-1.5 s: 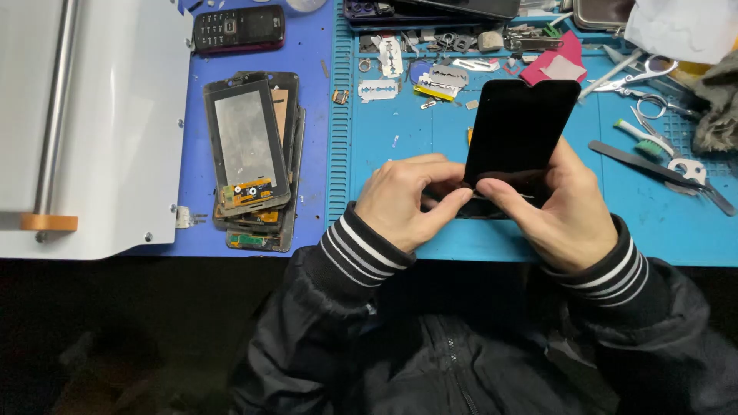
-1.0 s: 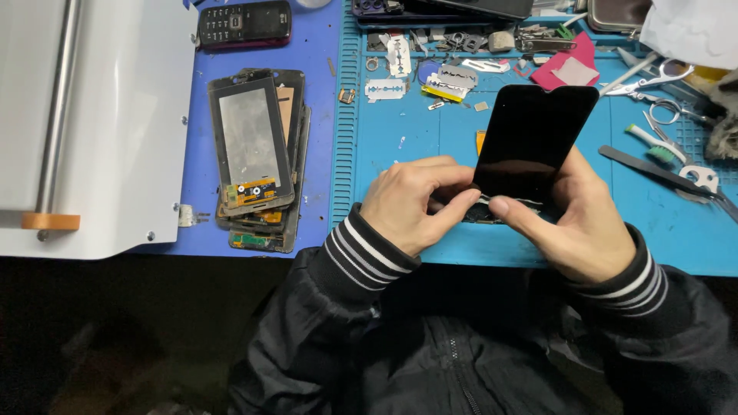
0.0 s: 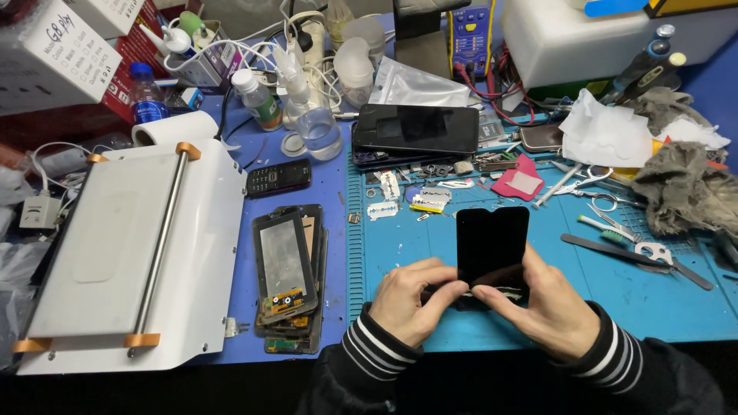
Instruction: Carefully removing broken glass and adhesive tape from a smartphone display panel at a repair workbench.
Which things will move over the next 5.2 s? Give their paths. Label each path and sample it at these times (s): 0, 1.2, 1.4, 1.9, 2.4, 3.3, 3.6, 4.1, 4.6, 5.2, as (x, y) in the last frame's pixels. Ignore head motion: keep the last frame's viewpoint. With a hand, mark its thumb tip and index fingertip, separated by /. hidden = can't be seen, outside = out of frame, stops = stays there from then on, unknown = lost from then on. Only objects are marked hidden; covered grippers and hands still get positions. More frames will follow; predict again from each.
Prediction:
left hand: (464, 282)/(463, 291) (467, 292)/(462, 289) (466, 279)/(464, 290) (465, 293)/(468, 283) (464, 294)/(468, 287) (465, 295)/(471, 281) (467, 283)/(466, 280) (478, 309)/(475, 276) (463, 297)/(471, 282) (465, 290)/(465, 280)
right hand: (478, 294)/(485, 253) (479, 292)/(487, 261) (485, 298)/(491, 263) (479, 290)/(483, 234) (485, 307)/(481, 254) (481, 291)/(482, 242) (488, 300)/(489, 253) (490, 290)/(494, 243) (495, 308)/(485, 251) (496, 302)/(485, 256)

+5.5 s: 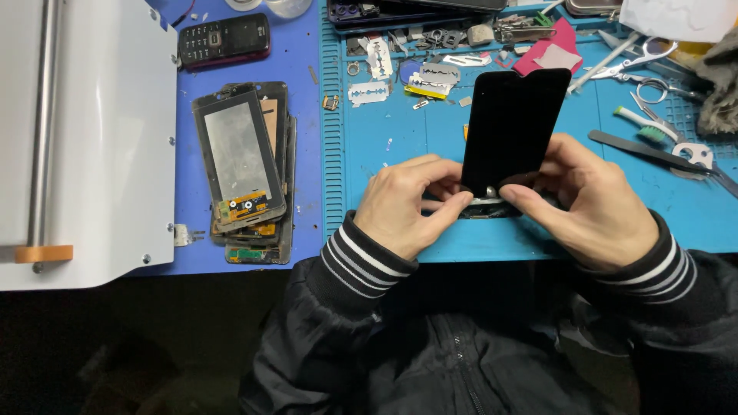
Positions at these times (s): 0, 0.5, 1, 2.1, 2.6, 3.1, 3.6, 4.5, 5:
right hand: (508, 196)/(512, 161) (516, 193)/(520, 168) (516, 192)/(512, 168) (524, 199)/(510, 167) (526, 196)/(522, 187) (517, 189)/(523, 178) (507, 186)/(515, 162) (521, 209)/(515, 170) (533, 207)/(523, 182)

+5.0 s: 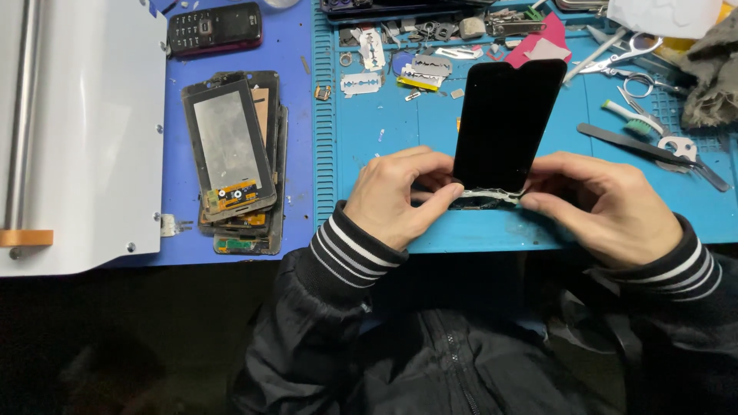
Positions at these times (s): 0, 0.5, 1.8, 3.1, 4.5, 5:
left hand: (457, 186)/(462, 177) (457, 189)/(462, 179) (458, 190)/(461, 179) (458, 193)/(464, 181) (457, 189)/(458, 182) (459, 171)/(460, 178)
right hand: (527, 203)/(516, 178) (532, 208)/(518, 169) (485, 199)/(508, 142) (476, 190)/(517, 136) (479, 198)/(512, 154) (496, 195)/(509, 151)

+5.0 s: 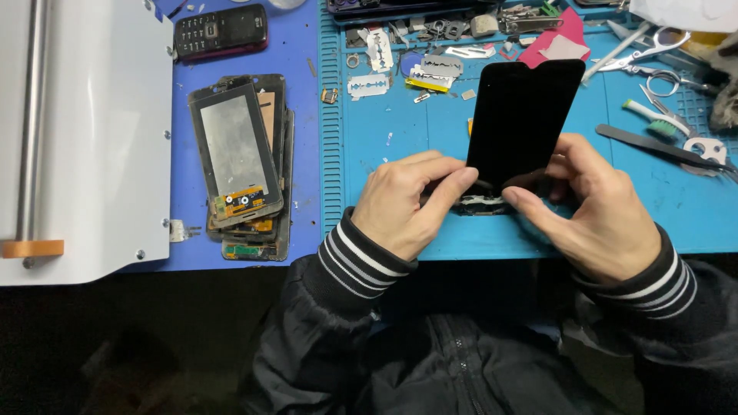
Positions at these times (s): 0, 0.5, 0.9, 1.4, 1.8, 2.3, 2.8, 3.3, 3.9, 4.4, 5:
black smartphone display panel with frayed adhesive edge: (519, 133) (516, 135) (519, 132) (514, 130) (511, 133) (515, 134) (513, 133) (473, 106) (489, 130) (464, 162) (468, 167)
left hand: (471, 173)/(471, 179) (479, 200)/(467, 192) (476, 178)/(474, 174) (470, 206)/(474, 174) (463, 194)/(470, 180) (463, 178)/(468, 186) (463, 206)/(471, 182) (463, 163)/(450, 174) (476, 165)/(417, 108) (537, 207)/(511, 94) (476, 157)/(469, 93)
right hand: (510, 197)/(524, 151) (503, 199)/(513, 144) (504, 203)/(518, 151) (498, 191)/(523, 140) (499, 219)/(505, 150) (477, 204)/(528, 132) (479, 200)/(527, 136) (537, 161)/(535, 114) (580, 103)/(557, 88) (551, 133)/(523, 119) (565, 128)/(527, 119)

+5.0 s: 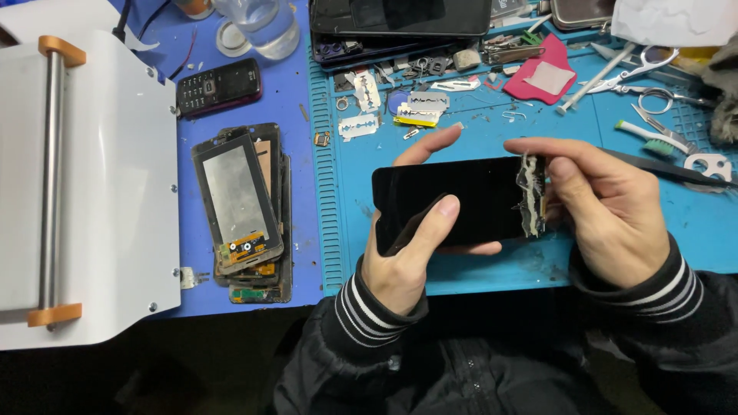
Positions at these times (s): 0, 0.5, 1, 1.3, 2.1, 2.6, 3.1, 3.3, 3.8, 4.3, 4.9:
black smartphone display panel with frayed adhesive edge: (459, 203) (440, 190) (440, 190) (433, 186) (434, 184) (433, 182) (448, 194) stops
left hand: (459, 201)/(452, 134) (438, 188)/(434, 152) (437, 187)/(444, 145) (427, 182)/(434, 141) (430, 182)/(434, 142) (430, 182)/(431, 140) (452, 194)/(454, 151) (454, 193)/(458, 150) (459, 198)/(463, 153) stops
right hand: (553, 158)/(516, 149) (497, 207)/(510, 215) (497, 213)/(491, 199) (516, 196)/(489, 185) (506, 207)/(491, 174) (502, 208)/(495, 165) (493, 214)/(497, 153) (504, 196)/(503, 153) (507, 195)/(501, 162) (507, 200)/(502, 158) (514, 195)/(497, 155)

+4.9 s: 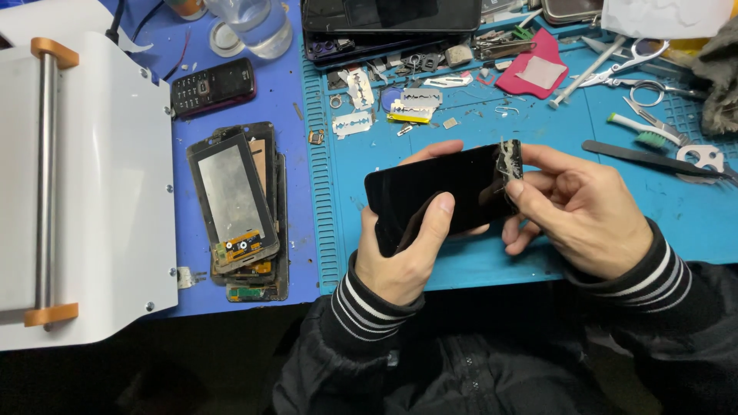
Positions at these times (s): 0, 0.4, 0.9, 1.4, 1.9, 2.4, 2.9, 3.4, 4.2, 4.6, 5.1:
black smartphone display panel with frayed adhesive edge: (445, 196) (439, 191) (436, 186) (437, 181) (436, 179) (436, 178) (431, 178) (430, 175) (433, 176) (430, 174) (431, 170)
left hand: (454, 198)/(458, 150) (442, 192)/(449, 146) (438, 186)/(443, 141) (393, 170)/(428, 128) (390, 173)/(432, 133) (396, 174)/(431, 137) (389, 172)/(428, 136) (386, 174)/(427, 137) (392, 179)/(413, 159) (385, 175)/(390, 171) (387, 178)/(387, 178)
right hand: (509, 191)/(491, 150) (496, 213)/(491, 146) (513, 196)/(503, 139) (510, 187)/(508, 137) (515, 179)/(503, 152) (514, 181)/(494, 155) (516, 180)/(495, 158) (497, 191)/(503, 186) (509, 176)/(490, 191) (502, 186)/(503, 183) (539, 158)/(501, 176)

